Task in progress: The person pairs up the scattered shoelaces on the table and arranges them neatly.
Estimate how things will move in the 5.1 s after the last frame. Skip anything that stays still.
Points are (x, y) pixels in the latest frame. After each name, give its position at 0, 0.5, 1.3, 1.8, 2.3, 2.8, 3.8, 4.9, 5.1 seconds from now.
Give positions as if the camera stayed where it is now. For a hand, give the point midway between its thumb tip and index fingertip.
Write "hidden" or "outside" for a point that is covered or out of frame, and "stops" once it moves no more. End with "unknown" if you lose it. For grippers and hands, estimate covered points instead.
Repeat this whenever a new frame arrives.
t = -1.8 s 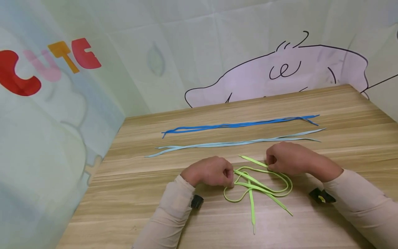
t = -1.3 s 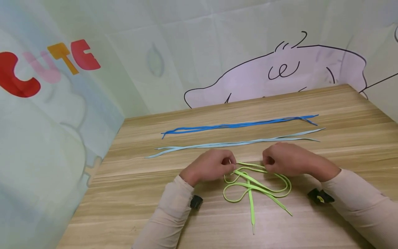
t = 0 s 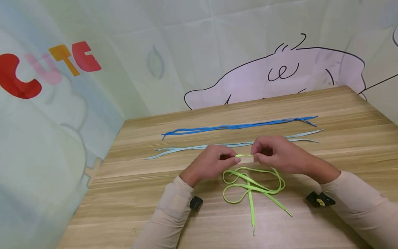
neon green shoelace: (277, 188) (267, 180) (266, 166) (270, 164) (269, 151) (264, 141) (258, 127) (255, 118) (252, 117)
left hand: (230, 161) (218, 149) (202, 138) (198, 136) (195, 134) (192, 133) (192, 132) (181, 129) (178, 128)
right hand: (246, 157) (248, 154) (247, 153) (249, 151) (252, 147) (258, 142) (268, 127) (283, 114) (286, 112)

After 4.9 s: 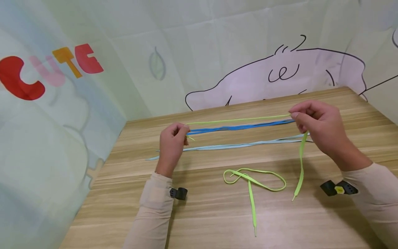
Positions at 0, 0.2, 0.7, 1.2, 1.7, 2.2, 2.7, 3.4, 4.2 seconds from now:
neon green shoelace: (255, 118) (252, 118) (252, 117) (248, 120) (246, 122) (242, 127) (241, 128) (238, 138) (237, 144)
left hand: (182, 129) (179, 128) (177, 128) (172, 135) (165, 138) (160, 143) (160, 139) (152, 145) (151, 151)
right hand: (283, 115) (286, 113) (290, 110) (292, 109) (294, 109) (295, 111) (292, 115) (285, 124) (287, 135)

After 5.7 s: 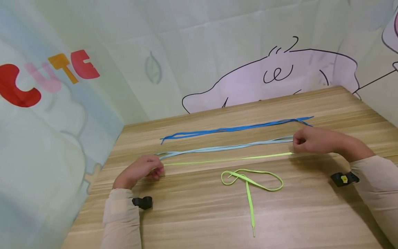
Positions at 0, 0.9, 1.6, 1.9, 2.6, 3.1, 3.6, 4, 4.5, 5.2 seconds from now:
left hand: (156, 167) (153, 174) (148, 174) (146, 173) (153, 162) (161, 159) (168, 157) (173, 157) (179, 158) (182, 159)
right hand: (286, 149) (287, 153) (289, 154) (289, 154) (289, 148) (278, 143) (268, 146) (261, 153) (253, 163) (244, 185)

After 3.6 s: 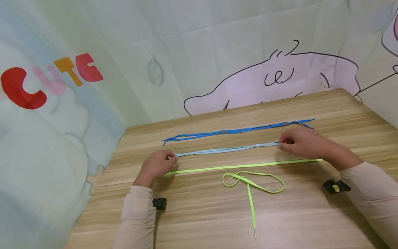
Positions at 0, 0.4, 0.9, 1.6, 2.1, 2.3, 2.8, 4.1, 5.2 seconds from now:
neon green shoelace: (254, 185) (254, 185) (254, 185) (252, 184) (252, 186) (251, 186) (244, 182) (240, 188) (249, 185)
left hand: (170, 158) (175, 158) (181, 159) (184, 161) (187, 162) (187, 161) (188, 162) (192, 162) (222, 170)
right hand: (270, 147) (262, 155) (255, 164) (246, 186) (244, 194) (244, 195) (245, 201) (247, 191) (240, 167)

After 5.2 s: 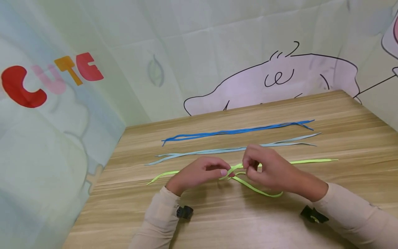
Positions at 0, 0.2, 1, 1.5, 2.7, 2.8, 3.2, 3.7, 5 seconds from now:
neon green shoelace: (249, 185) (242, 189) (233, 185) (227, 183) (198, 172) (195, 170) (202, 144) (214, 137) (226, 139)
left hand: (222, 171) (219, 171) (209, 160) (205, 161) (192, 153) (190, 152) (177, 148) (160, 144) (151, 151)
right hand: (240, 168) (241, 166) (246, 159) (243, 153) (254, 140) (255, 139) (261, 135) (268, 132) (288, 124)

